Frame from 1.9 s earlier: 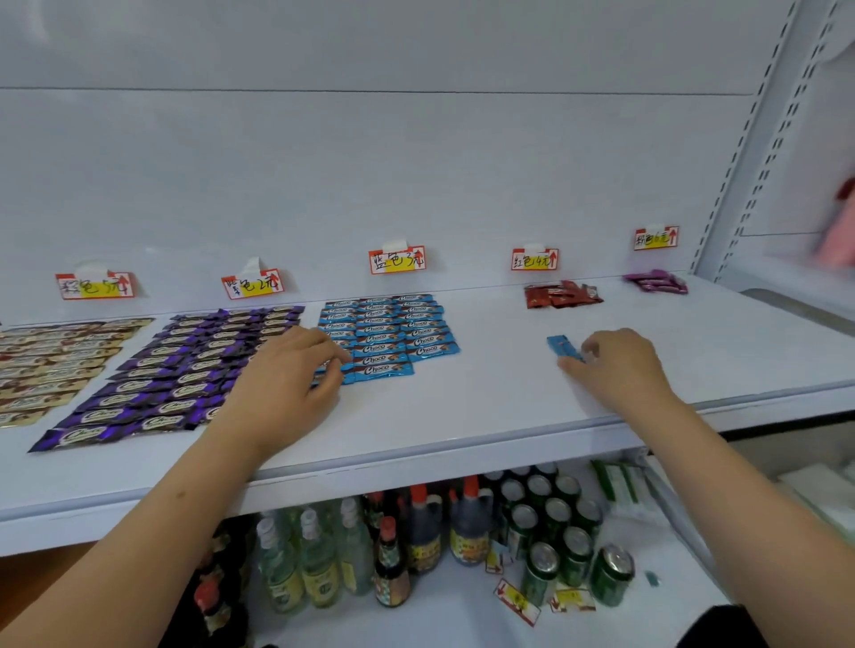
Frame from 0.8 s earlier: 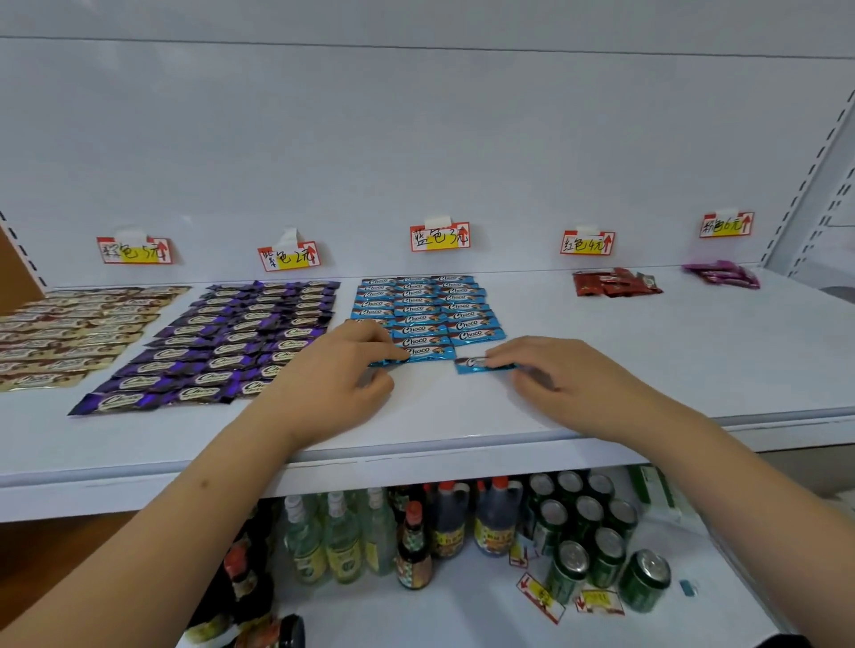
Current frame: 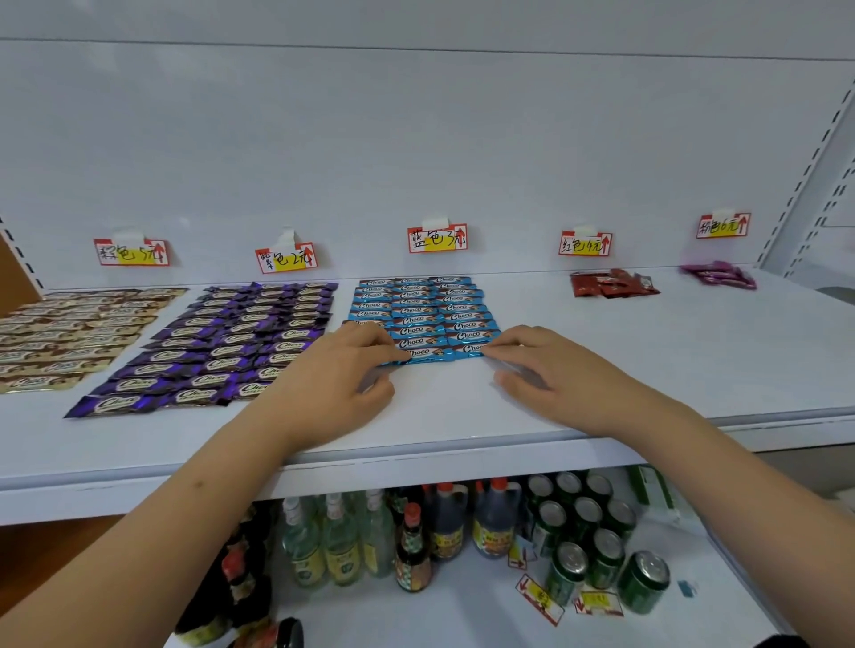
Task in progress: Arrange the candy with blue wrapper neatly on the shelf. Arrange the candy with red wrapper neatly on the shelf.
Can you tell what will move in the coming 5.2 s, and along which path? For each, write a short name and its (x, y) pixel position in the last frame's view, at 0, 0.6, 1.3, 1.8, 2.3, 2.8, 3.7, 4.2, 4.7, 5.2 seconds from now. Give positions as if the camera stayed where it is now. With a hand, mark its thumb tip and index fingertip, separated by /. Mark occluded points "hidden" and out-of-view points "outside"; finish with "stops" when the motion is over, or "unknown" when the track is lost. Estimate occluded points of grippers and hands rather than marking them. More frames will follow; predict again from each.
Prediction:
red Choco candy bar: hidden hidden hidden hidden hidden (597, 278) (576, 285) (579, 283) (559, 281) (563, 279)
red Choco candy bar: hidden hidden hidden hidden hidden (650, 264) (626, 265) (620, 270) (637, 256) (599, 270)
left hand: (388, 372)/(410, 355) (359, 353)/(380, 349) (366, 357)/(388, 347) (575, 293)/(582, 285) (605, 282)/(604, 267) (593, 283)/(597, 285) (578, 270)/(562, 266) (574, 271)/(578, 270) (564, 275)/(555, 270) (546, 270)/(559, 273)
right hand: (497, 372)/(481, 351) (465, 372)/(448, 347) (456, 375)/(438, 348) (646, 257)/(638, 239) (618, 282)/(604, 272) (624, 282)/(615, 278) (616, 283)/(612, 271) (616, 280)/(602, 264) (634, 262)/(617, 257) (625, 275)/(598, 278)

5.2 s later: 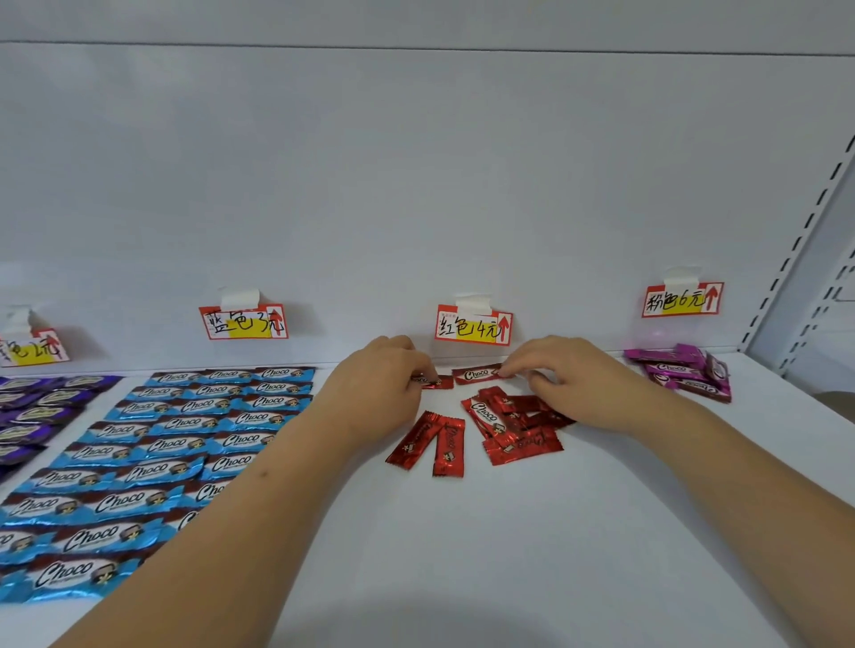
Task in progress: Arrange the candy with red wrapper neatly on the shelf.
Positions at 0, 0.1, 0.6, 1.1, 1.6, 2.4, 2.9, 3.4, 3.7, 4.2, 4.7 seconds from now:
red Choco candy bar: (433, 382) (430, 378) (421, 373) (404, 371) (428, 375) stops
red Choco candy bar: (480, 374) (477, 372) (464, 370) (445, 367) stops
red Choco candy bar: (505, 408) (505, 408) (505, 408) (499, 409) (493, 411) (523, 365) (517, 373) (494, 368) stops
red Choco candy bar: (414, 440) (414, 440) (414, 440) (414, 440) (413, 443) (449, 400) (448, 401) (436, 391) (425, 387) (396, 388) (402, 381)
left hand: (409, 367)/(439, 365) (405, 370)/(436, 363) (398, 378)/(430, 356) (384, 377)/(417, 358) (445, 432)/(416, 414) (467, 403)/(464, 377) (458, 403)/(457, 386) (445, 392)/(441, 374) (434, 388)/(431, 374) (401, 387)/(397, 371) (406, 372)/(401, 369)
right hand: (532, 373)/(497, 373) (529, 379)/(494, 371) (501, 380)/(481, 367) (472, 379)/(455, 373) (472, 405)/(483, 392) (522, 373)/(503, 364) (528, 361)/(512, 360) (512, 360)/(507, 346) (512, 377)/(506, 380) stops

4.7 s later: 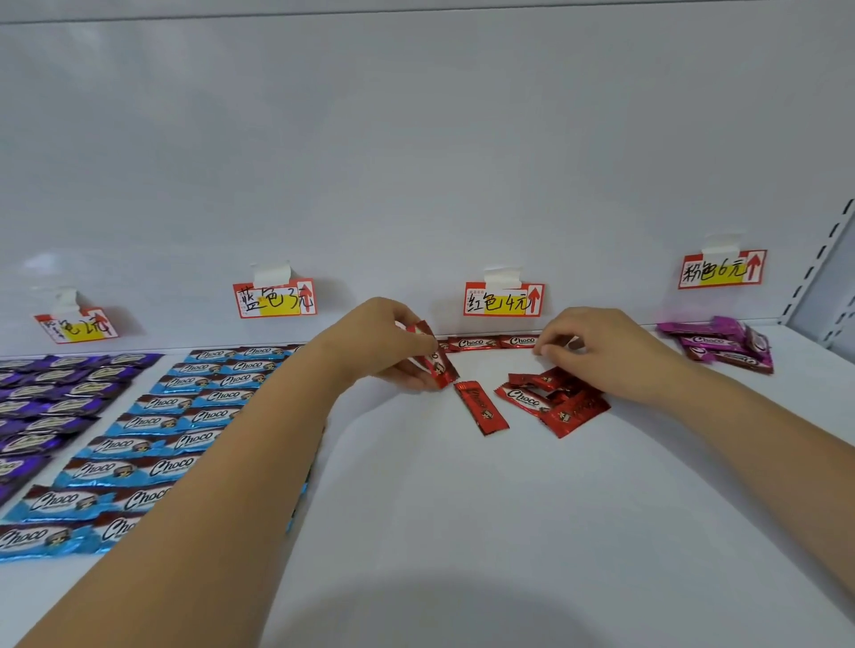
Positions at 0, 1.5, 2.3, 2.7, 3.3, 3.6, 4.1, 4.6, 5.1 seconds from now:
red Choco candy bar: (481, 408) (479, 410) (470, 373) (471, 370) (498, 337) (499, 367) (482, 360) (489, 361) (484, 356)
red Choco candy bar: (552, 382) (555, 378) (554, 335) (546, 335) (551, 349) (545, 355) (537, 362) (541, 357) (526, 351)
left hand: (436, 346)/(430, 343) (492, 406)/(483, 386) (468, 382)/(478, 376) (470, 374)/(481, 367) (488, 339)/(500, 329) (509, 361)/(516, 326) (437, 357)/(446, 355) stops
right hand: (542, 346)/(536, 352) (550, 389)/(534, 373) (556, 329)/(542, 331) (551, 333)/(540, 321) (559, 330)/(551, 327) (554, 337)/(554, 321) (522, 366)/(499, 371) (518, 364)/(508, 369) (504, 357)/(491, 352)

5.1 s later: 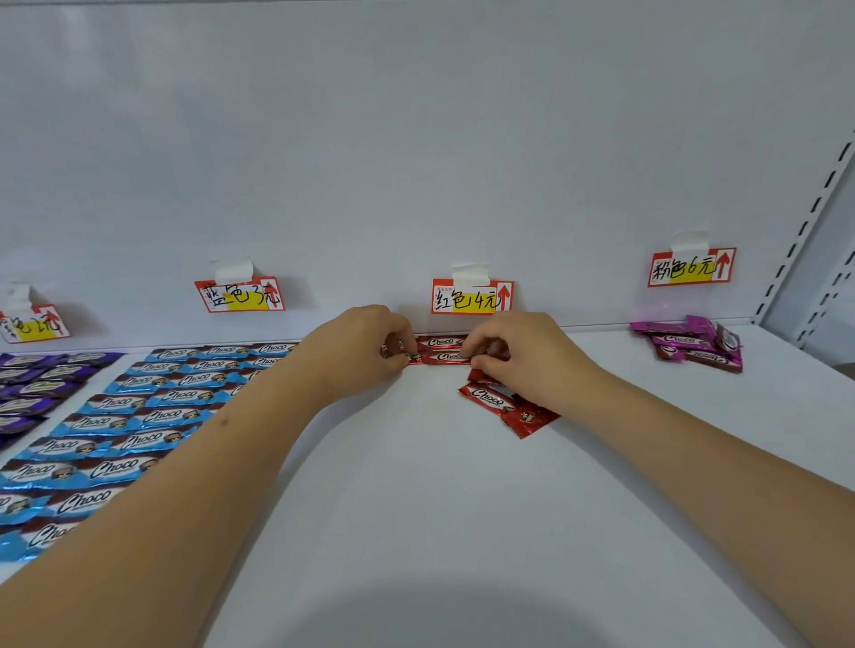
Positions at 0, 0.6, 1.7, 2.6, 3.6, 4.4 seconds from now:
red Choco candy bar: (494, 350) (530, 354) (508, 355) (524, 341) hidden hidden
red Choco candy bar: (489, 398) (489, 398) (489, 398) (489, 398) (492, 399) (455, 406)
left hand: (405, 352)/(415, 349) (402, 347)/(416, 343) (417, 359)/(446, 341) (421, 365)/(448, 353) (485, 402)/(495, 384) (444, 416)/(441, 399)
right hand: (472, 356)/(459, 351) (546, 319)/(525, 331) (521, 354)/(498, 349) (512, 340)/(502, 345) (510, 384)/(510, 372) (525, 393)/(520, 376)

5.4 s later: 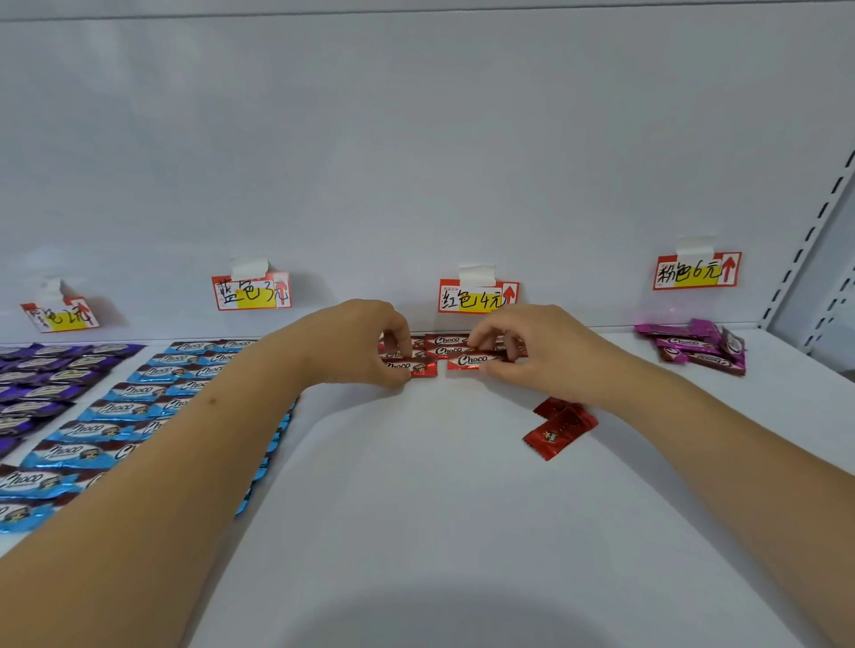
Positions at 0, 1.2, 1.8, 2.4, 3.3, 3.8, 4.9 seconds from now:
red Choco candy bar: (476, 361) (455, 365) hidden hidden hidden hidden (447, 364)
red Choco candy bar: hidden hidden (594, 366) (572, 348) (534, 371) (515, 364) (511, 364)
red Choco candy bar: (560, 433) (560, 433) (579, 435) (551, 416) (496, 414) (479, 355) (443, 402)
left hand: (411, 373)/(409, 354) (411, 372)/(420, 353) (570, 414)/(551, 382) (526, 413)/(534, 413) (473, 413)/(485, 398) (474, 343)/(487, 344) (431, 408)/(429, 393)
right hand: (480, 365)/(467, 346) (454, 369)/(450, 366) (575, 355)/(602, 356) (578, 356)/(552, 349) (534, 352)/(525, 352) (518, 349)/(517, 347) (511, 355)/(514, 348)

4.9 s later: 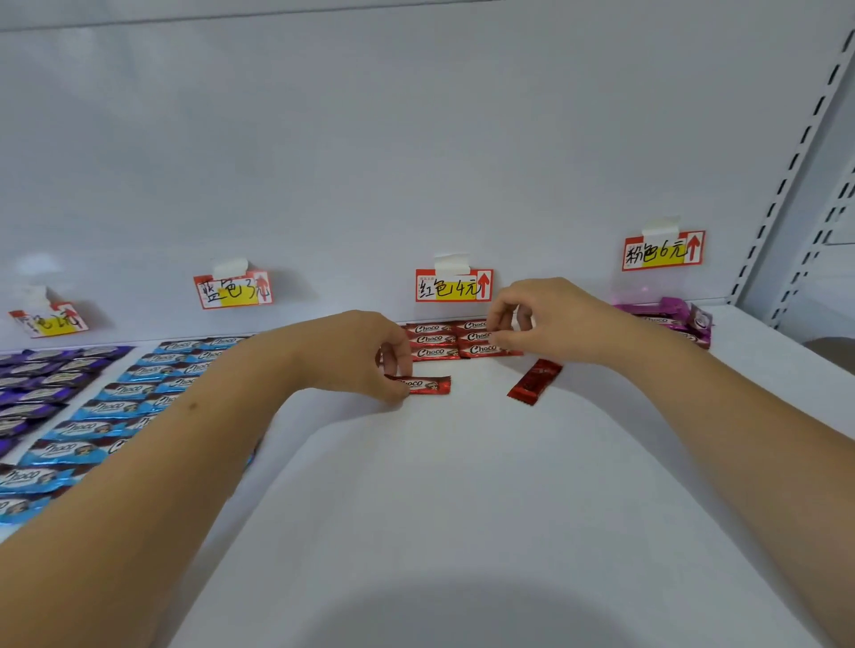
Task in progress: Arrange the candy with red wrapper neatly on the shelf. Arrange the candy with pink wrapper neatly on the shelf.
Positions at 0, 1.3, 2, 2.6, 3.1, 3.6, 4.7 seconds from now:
red Choco candy bar: (418, 386) (385, 372) (380, 373) (371, 373) (373, 371) (380, 369) (380, 369)
red Choco candy bar: (534, 381) (517, 384) (446, 361) (430, 369) (429, 368) (439, 366) (439, 366)
bunch of pink Choco candy bars: (672, 319) (672, 319) (672, 319) (672, 319) (672, 319) (672, 319) (677, 353)
left hand: (410, 393)/(409, 379) (382, 380)/(389, 357) (379, 374)/(381, 364) (380, 371)/(384, 362) (381, 370)/(385, 359) (381, 359)/(386, 347) (649, 345)/(672, 338)
right hand: (487, 340)/(489, 333) (529, 395)/(517, 367) (463, 347)/(457, 345) (437, 369)/(420, 364) (439, 364)/(420, 363) (451, 330)/(439, 323) (684, 348)/(670, 332)

